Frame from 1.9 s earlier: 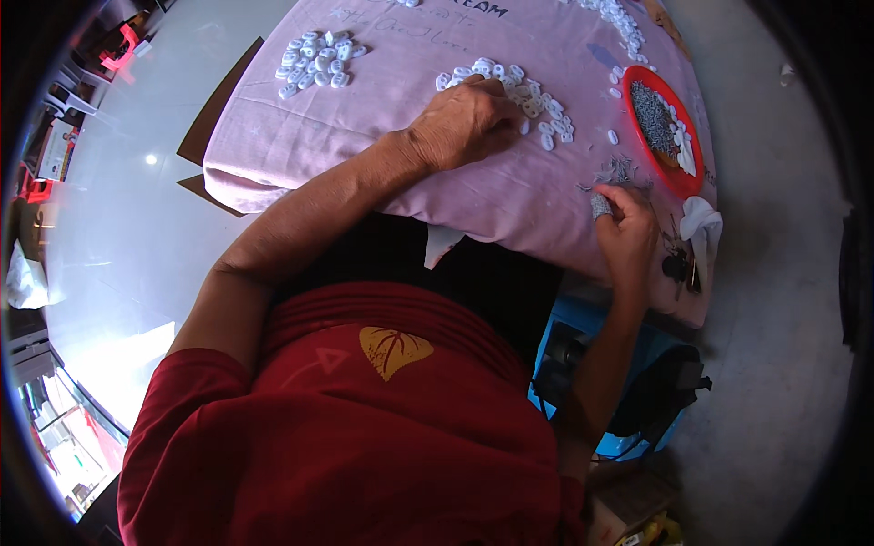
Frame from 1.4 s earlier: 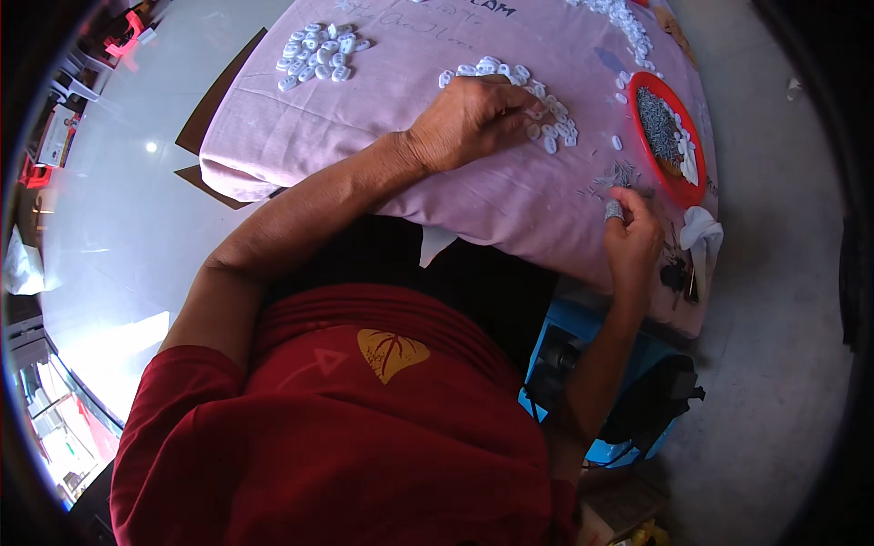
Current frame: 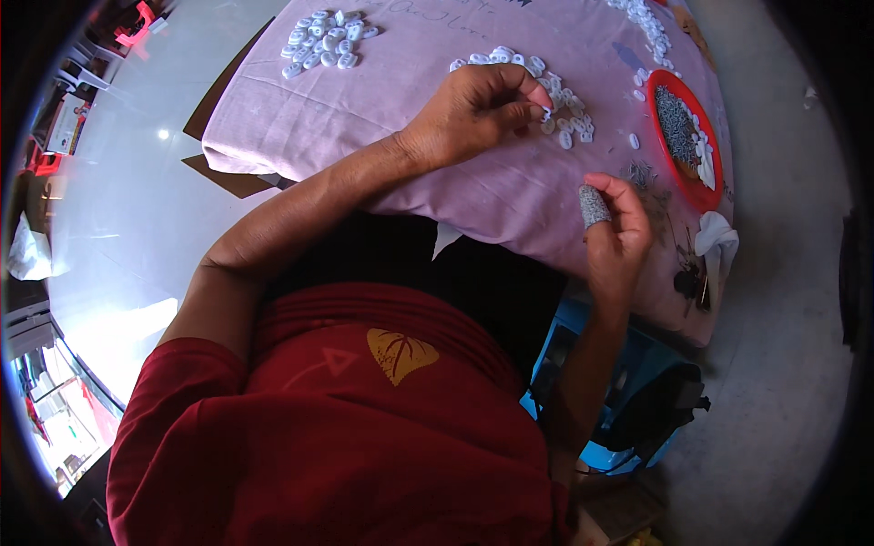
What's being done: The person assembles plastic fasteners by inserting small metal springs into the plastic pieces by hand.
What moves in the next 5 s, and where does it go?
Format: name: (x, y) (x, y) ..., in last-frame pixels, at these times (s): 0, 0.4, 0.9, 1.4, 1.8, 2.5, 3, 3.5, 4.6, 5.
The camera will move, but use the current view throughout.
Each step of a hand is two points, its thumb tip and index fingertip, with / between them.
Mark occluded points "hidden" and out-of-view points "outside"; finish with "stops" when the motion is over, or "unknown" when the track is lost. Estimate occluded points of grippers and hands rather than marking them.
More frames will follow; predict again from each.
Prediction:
white plastic fastener housing: (546, 116) (560, 182) (561, 204) (557, 210) (542, 210) (534, 200) (530, 198) (526, 194) (473, 185) (432, 137)
small metal spring: hidden (577, 199) (567, 210) (563, 214) (547, 205) (539, 204) (534, 201) hidden hidden hidden
left hand: (542, 117)/(551, 115) (551, 176)/(569, 169) (555, 201)/(570, 194) (550, 208)/(565, 201) (538, 206)/(550, 202) (526, 196)/(541, 190) (530, 196)/(536, 191) (525, 187)/(530, 187) (472, 174)/(479, 172) (422, 130)/(434, 128)
right hand: (592, 200)/(593, 180) (585, 219)/(590, 191) (570, 229)/(585, 206) (566, 231)/(579, 210) (551, 227)/(560, 209) (550, 219)/(552, 208) (542, 220)/(544, 204) (536, 215)/(539, 200) (601, 215)/(600, 195) (612, 190)/(612, 171)

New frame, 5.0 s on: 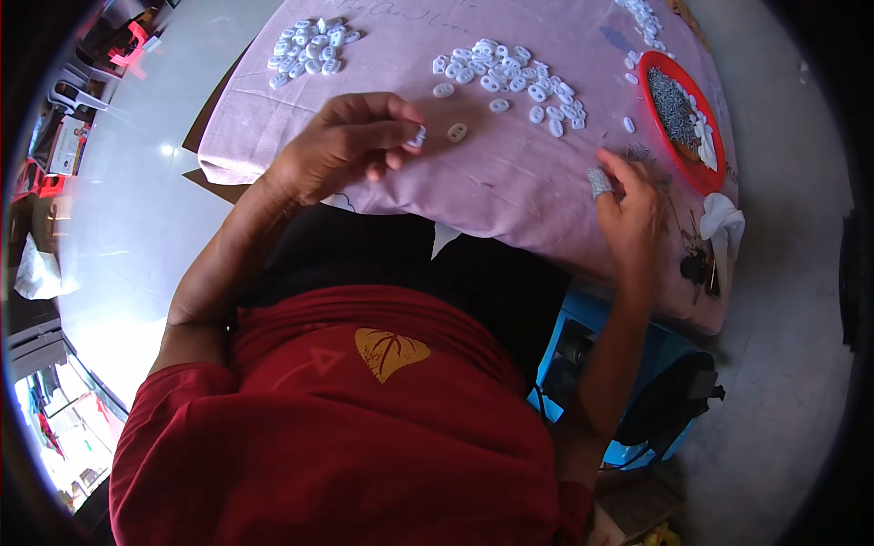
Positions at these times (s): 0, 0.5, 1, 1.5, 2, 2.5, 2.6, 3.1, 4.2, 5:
white plastic fastener housing: (417, 135) (501, 179) (442, 146) (444, 150) (516, 186) (519, 191) (520, 191) (524, 203) (514, 197) (512, 201)
small metal spring: hidden hidden hidden hidden hidden (554, 195) (542, 197) (538, 207) (521, 196) (518, 204)
left hand: (406, 128)/(417, 125) (487, 165)/(499, 162) (437, 138)/(447, 135) (441, 142)/(448, 140) (507, 176)/(515, 177) (513, 184)/(524, 180) (514, 186)/(525, 182) (515, 196)/(528, 190) (511, 195)/(519, 193) (508, 198)/(516, 195)
right hand: (608, 176)/(607, 156) (579, 194)/(578, 178) (483, 201)/(471, 186) (588, 194)/(585, 175) (590, 201)/(590, 188) (567, 211)/(564, 192) (556, 212)/(552, 193) (554, 228)/(550, 208) (541, 217)/(536, 196) (531, 219)/(531, 202)

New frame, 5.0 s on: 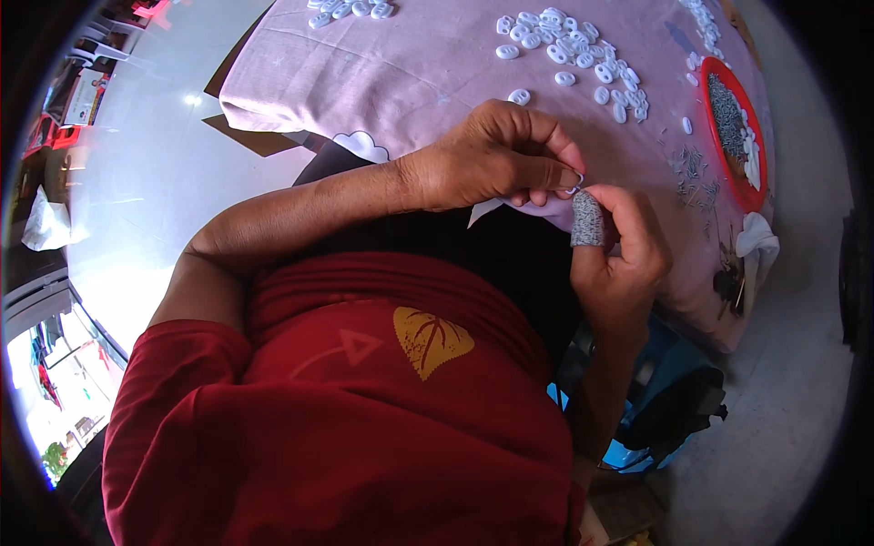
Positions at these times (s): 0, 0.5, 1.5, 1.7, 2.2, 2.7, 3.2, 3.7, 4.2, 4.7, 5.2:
white plastic fastener housing: (575, 183) (567, 184) (569, 180) (566, 180) (572, 170) (570, 163) (571, 168) (572, 163) (572, 160) (576, 166) (575, 169)
white plastic two-hole insert: (620, 113) (620, 113) (620, 113) (620, 113) (620, 113) (620, 113) (614, 115) (600, 130) (603, 163) (603, 178) (596, 178)
small metal spring: (580, 187) hidden hidden hidden (583, 175) (581, 168) (583, 173) (583, 166) (583, 164) (587, 170) (583, 173)
left hand: (572, 180)/(579, 178) (569, 178)/(576, 178) (569, 175)/(575, 173) (568, 177)/(574, 175) (570, 166)/(576, 166) (566, 156)/(572, 158) (566, 163)/(575, 164) (567, 156)/(576, 155) (569, 155)/(577, 152) (574, 163)/(580, 157) (574, 169)/(581, 162)
right hand: (591, 206)/(595, 188) (585, 204)/(586, 186) (589, 201)/(591, 181) (585, 202)/(586, 181) (646, 160)/(644, 134) (665, 160)/(662, 135) (628, 135)/(628, 114) (619, 150)/(618, 126) (615, 181)/(610, 156) (610, 194)/(608, 171) (609, 202)/(606, 173)

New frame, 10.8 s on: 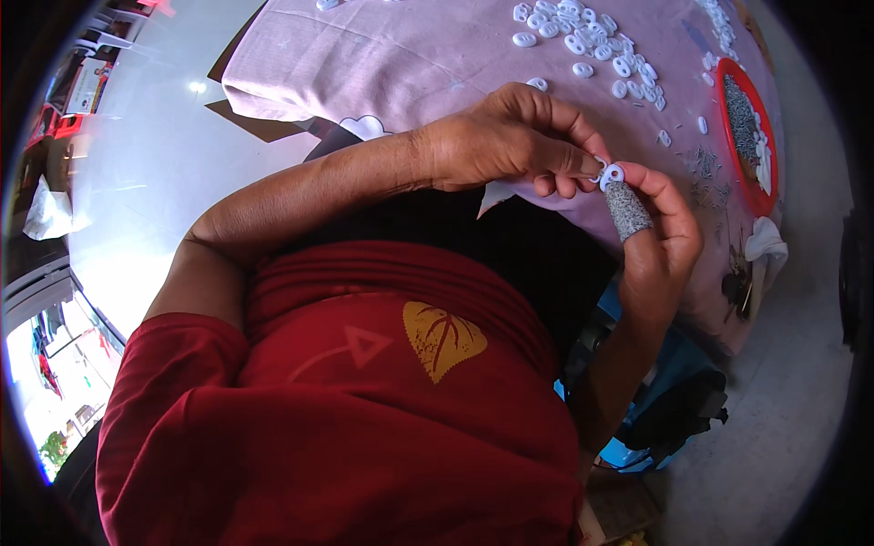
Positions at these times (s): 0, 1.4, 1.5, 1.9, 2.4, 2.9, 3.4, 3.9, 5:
right hand: (630, 205)/(623, 169) (630, 203)/(623, 161) (632, 204)/(625, 160) (601, 201)/(622, 157) (600, 200)/(619, 157) (596, 188)/(616, 149) (603, 184)/(609, 156) (608, 187)/(610, 156) (608, 191)/(618, 158)

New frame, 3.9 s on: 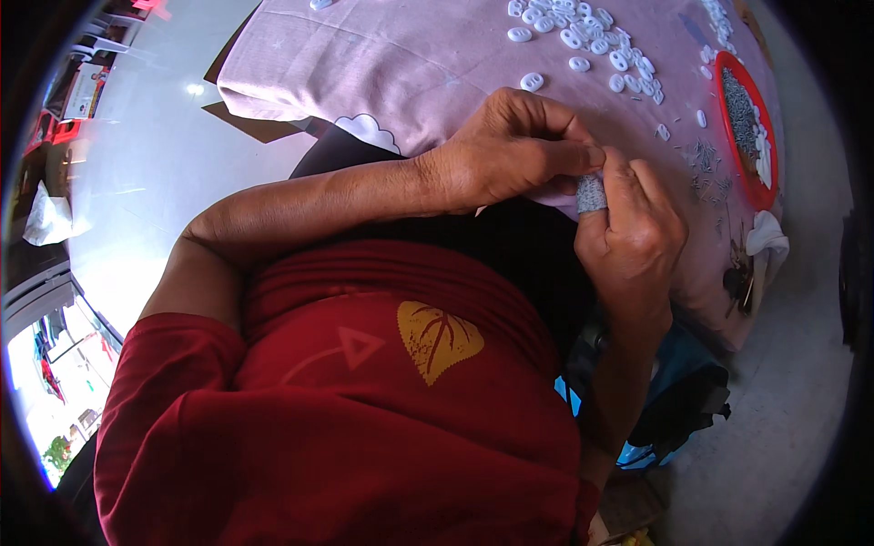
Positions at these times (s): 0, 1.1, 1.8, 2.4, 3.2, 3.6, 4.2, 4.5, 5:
white plastic fastener housing: hidden (605, 170) (602, 166) (597, 173) (553, 65) hidden hidden hidden hidden
white plastic two-hole insert: hidden (610, 171) (608, 167) (603, 174) (558, 67) hidden hidden hidden hidden
left hand: (600, 156)/(598, 171) (596, 158)/(603, 165) (593, 144)/(600, 159) (592, 151)/(598, 162) (521, 50)/(541, 54) outside (635, 105)/(641, 93) (644, 101)/(648, 94) (655, 123)/(664, 117)
right hand: (606, 181)/(607, 150) (605, 185)/(614, 152) (601, 188)/(616, 142) (607, 196)/(617, 157) (656, 179)/(660, 159) (665, 148)/(665, 130) (671, 173)/(677, 165) stops

